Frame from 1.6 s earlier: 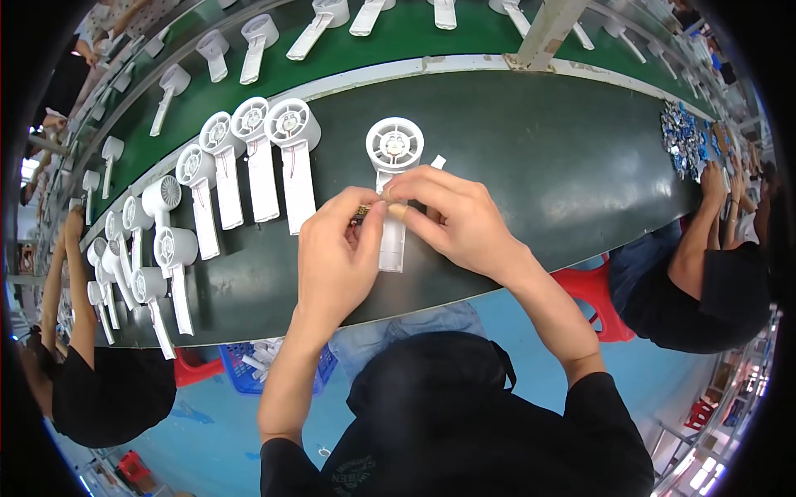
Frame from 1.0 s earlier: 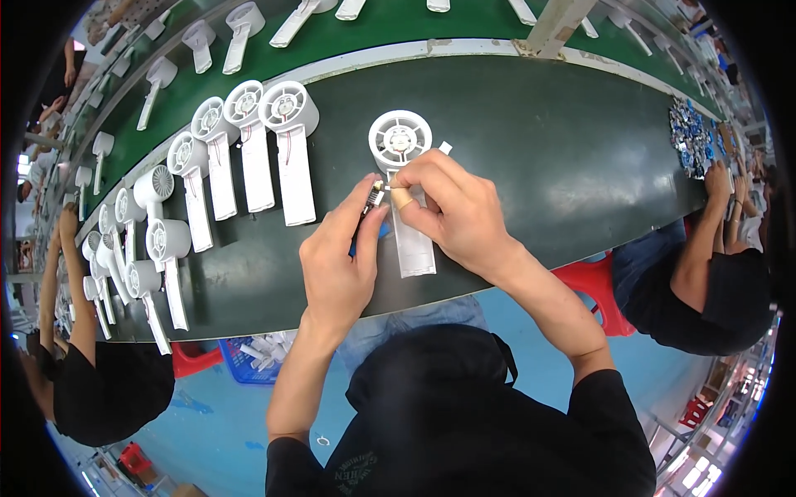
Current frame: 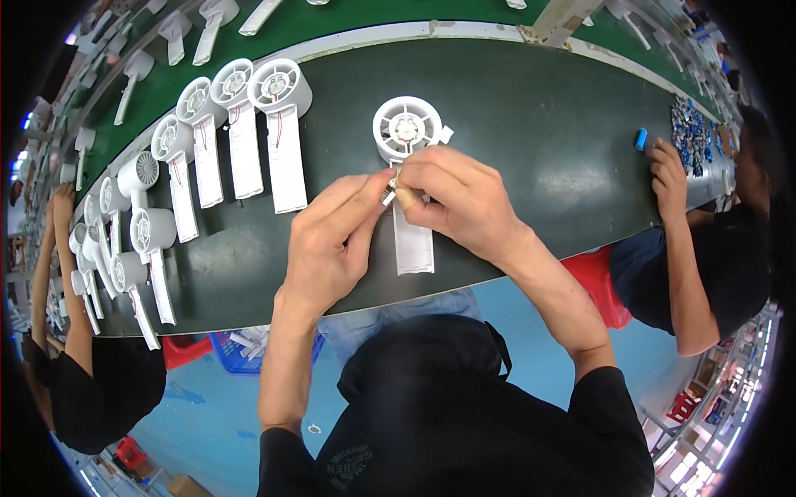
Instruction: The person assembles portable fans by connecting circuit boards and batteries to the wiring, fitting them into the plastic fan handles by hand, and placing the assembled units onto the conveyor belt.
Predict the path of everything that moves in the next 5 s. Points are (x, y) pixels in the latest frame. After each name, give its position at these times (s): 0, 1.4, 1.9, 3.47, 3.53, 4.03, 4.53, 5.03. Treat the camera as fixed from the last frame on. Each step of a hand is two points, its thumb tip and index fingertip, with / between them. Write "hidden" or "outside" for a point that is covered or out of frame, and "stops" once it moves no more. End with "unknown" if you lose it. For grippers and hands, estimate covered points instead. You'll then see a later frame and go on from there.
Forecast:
white fan housing: (409, 171) (409, 179) (406, 178) (64, 166) stops
circuit board with blue battery: (389, 194) (384, 204) (362, 204) (55, 192) (55, 192) (55, 192) hidden hidden
white fan housing: hidden hidden hidden (135, 73) (126, 74) (46, 314) (260, 364) hidden
white fan housing: hidden hidden hidden (213, 34) (206, 33) (60, 275) (267, 357) hidden
white fan housing: hidden hidden hidden (78, 128) (78, 128) (78, 128) (135, 59) outside
left hand: (376, 203)/(388, 171) (369, 203)/(384, 177) (369, 211)/(379, 173) (144, 74)/(139, 89) (141, 70)/(136, 86) (63, 284)/(61, 281) (276, 339)/(277, 341) (270, 305)/(266, 300)
right hand: (409, 187)/(407, 180) (403, 191)/(402, 184) (418, 202)/(432, 158) (207, 48)/(226, 38) (203, 46)/(220, 33) (69, 160)/(86, 152) (112, 104)/(114, 104) outside

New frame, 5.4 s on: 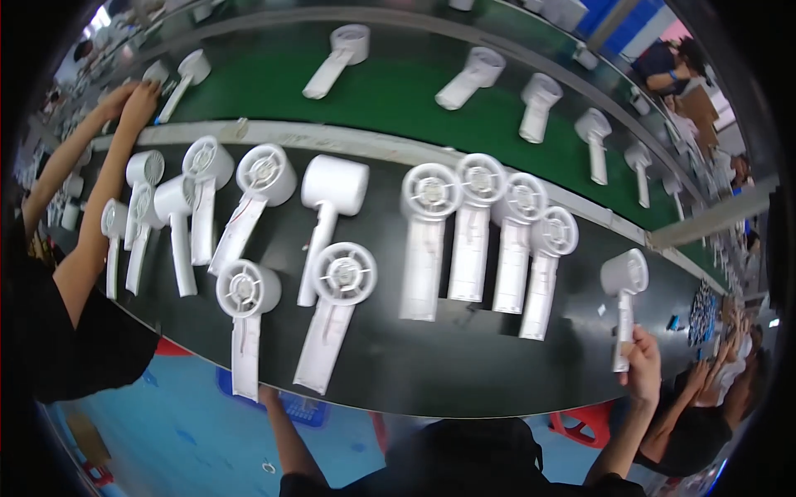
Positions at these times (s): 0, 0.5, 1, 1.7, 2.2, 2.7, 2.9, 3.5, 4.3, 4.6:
white fan housing: (624, 302) (610, 304) (605, 304) (604, 307) (600, 313) stops
white fan housing: (539, 106) (539, 106) (572, 97) (227, 442) hidden hidden hidden hidden hidden hidden
white fan housing: (595, 143) (595, 143) (595, 143) (258, 417) hidden hidden hidden hidden hidden hidden
circuit board with blue battery: (677, 324) (677, 324) (677, 324) (677, 324) (677, 324) (679, 330) (677, 319) (589, 412) (599, 380) (586, 362)
left hand: (264, 366)/(261, 366) (517, 125)/(490, 109) (571, 136)/(550, 131) (272, 443)/(259, 438) (408, 305)/(407, 296) (383, 315)/(383, 308) (332, 346)/(330, 340) (578, 417)/(587, 379) (591, 370)/(608, 348) (593, 334)/(603, 321)
right hand: (626, 342)/(618, 334) (590, 333)/(582, 326) (581, 335)/(576, 323) (599, 319)/(593, 312) (604, 340)/(599, 324) (682, 330)/(690, 327) (681, 319)/(689, 317) (590, 413)/(612, 364) (604, 361)/(605, 340) (611, 323)/(610, 309)

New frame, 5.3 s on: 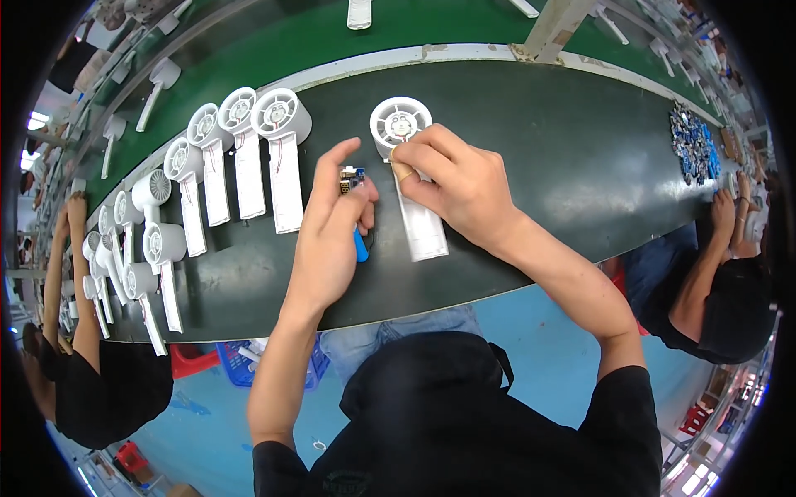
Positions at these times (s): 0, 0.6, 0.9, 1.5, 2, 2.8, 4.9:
white fan housing: (412, 174) (412, 181) (411, 179) (406, 178) (228, 52) (140, 106) (140, 106)
circuit board with blue battery: (354, 205) (381, 180) (384, 177) (387, 180) (213, 59) (127, 134) (127, 134)
white fan housing: (158, 89) (158, 89) (158, 89) (158, 89) (158, 89) (101, 159) (296, 353)
white fan housing: (359, 10) (359, 10) (359, 10) (359, 10) (359, 10) (359, 10) (299, 342)
left hand: (367, 186)/(361, 153) (384, 193)/(382, 161) (381, 193)/(383, 162) (383, 197)/(390, 166) (227, 60)/(223, 47) (104, 179)/(100, 180) (311, 342)/(312, 353)
right hand: (404, 170)/(403, 157) (403, 175)/(404, 164) (408, 171)/(407, 160) (406, 181)/(403, 169) (287, 67)/(294, 25) (264, 45)/(268, 26) outside

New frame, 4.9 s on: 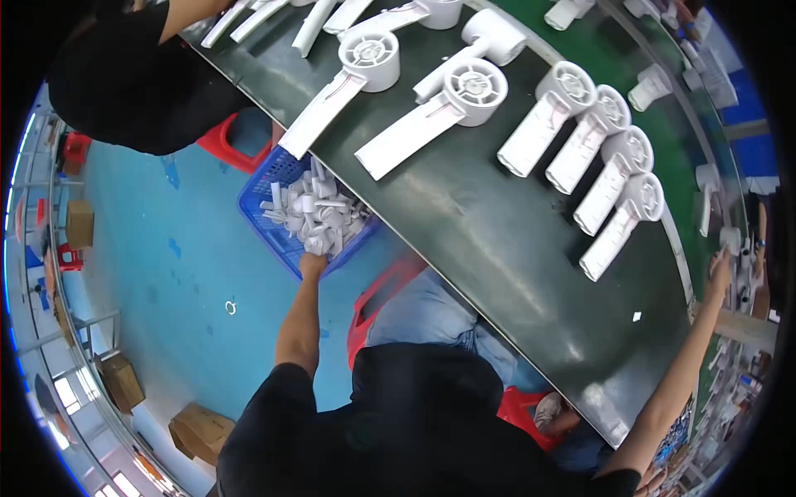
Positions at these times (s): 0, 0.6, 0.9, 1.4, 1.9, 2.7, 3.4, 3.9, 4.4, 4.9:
white fan housing: (729, 246) (627, 360) (600, 328) (600, 328) (600, 328) (609, 340) (616, 349) (623, 354) (623, 357) (616, 353)
circuit board with blue battery: (666, 413) (666, 413) (666, 413) (661, 408) (661, 392) (609, 338) (614, 349) (617, 348) (601, 350) (614, 346)
left hand: (337, 248)/(325, 254) (350, 274)/(344, 269) (531, 362)/(538, 354) (609, 330)/(610, 320) (635, 365)/(670, 359) (604, 336)/(601, 334) (595, 339)/(621, 329) (595, 343)/(621, 334) (588, 341)/(612, 337) (610, 335)/(618, 324)
right hand: (741, 251)/(731, 253) (627, 370)/(614, 358) (622, 361)/(606, 361) (661, 410)/(667, 409) (655, 383)/(668, 362) (601, 348)/(613, 346) (609, 342)/(618, 348) (610, 342)/(620, 348) (603, 344)/(615, 349) (589, 360)/(623, 350)

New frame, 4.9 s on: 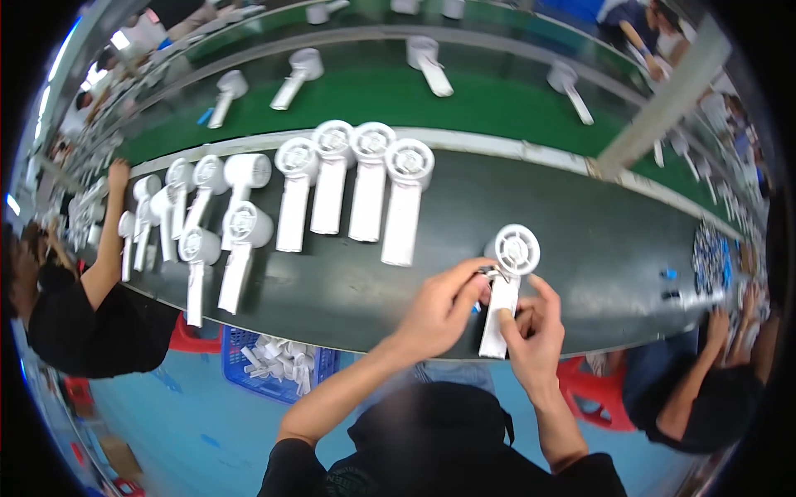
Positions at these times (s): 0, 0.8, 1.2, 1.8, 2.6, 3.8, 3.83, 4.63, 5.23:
white fan housing: (506, 286) (345, 82) (244, 96) stops
circuit board with blue battery: (483, 286) (309, 91) stops
white fan housing: (296, 77) (289, 77) (269, 63) (494, 237) (522, 233) (503, 241) (504, 241) (504, 249) (506, 251)
circuit board with blue battery: (670, 283) (670, 283) (670, 283) (666, 277) (525, 287) (462, 252) (462, 252) (463, 255) (476, 253)
left hand: (481, 279)/(492, 262) (289, 86)/(274, 88) (256, 95)/(243, 83) (490, 281)/(474, 248) (509, 301)/(529, 271) (477, 252)/(475, 250) (476, 252)/(475, 250) (464, 260)/(469, 233) (470, 266)/(480, 239)
right hand: (505, 309)/(530, 273) (352, 94)/(370, 82) (590, 194)/(594, 189) (659, 281)/(670, 276) (529, 295)/(536, 264) (491, 256)/(488, 243) (491, 256)/(488, 243) (490, 255)/(493, 251) (486, 259)/(488, 255)

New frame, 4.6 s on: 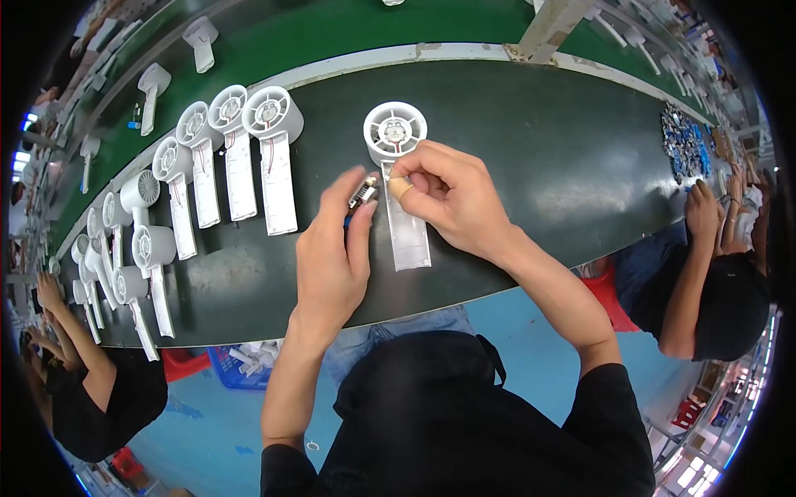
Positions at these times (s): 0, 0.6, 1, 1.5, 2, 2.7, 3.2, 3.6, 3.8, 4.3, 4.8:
white fan housing: (402, 178) (404, 179) (401, 179) (389, 180) (380, 176) (220, 40) (205, 39) stops
circuit board with blue battery: (362, 198) (378, 190) (378, 194) (377, 198) (371, 198) (183, 83) stops
white fan housing: (201, 42) (201, 42) (201, 42) (201, 42) (201, 42) (155, 69) (161, 57) (361, 132) (393, 158) stops
circuit board with blue battery: hidden (624, 138) (624, 138) (624, 138) (624, 138) (624, 138) (624, 138) (624, 138) (625, 142) (446, 279) hidden
left hand: (364, 204)/(359, 171) (375, 208)/(375, 173) (373, 212)/(374, 179) (372, 214)/(372, 185) (365, 209)/(371, 182) (193, 57)/(195, 50) (158, 77)/(160, 73) (346, 209)/(335, 163) (406, 225)/(381, 185) (425, 275)/(429, 222) (395, 193)/(392, 183)
right hand: (396, 188)/(399, 182) (393, 193)/(396, 188) (394, 196)/(398, 185) (395, 194)/(396, 188) (419, 201)/(429, 159) (250, 49)/(255, 34) (469, 62)/(476, 61) (627, 136)/(637, 116) (618, 137)/(622, 114) (448, 271)/(438, 220) (440, 174)/(430, 161)

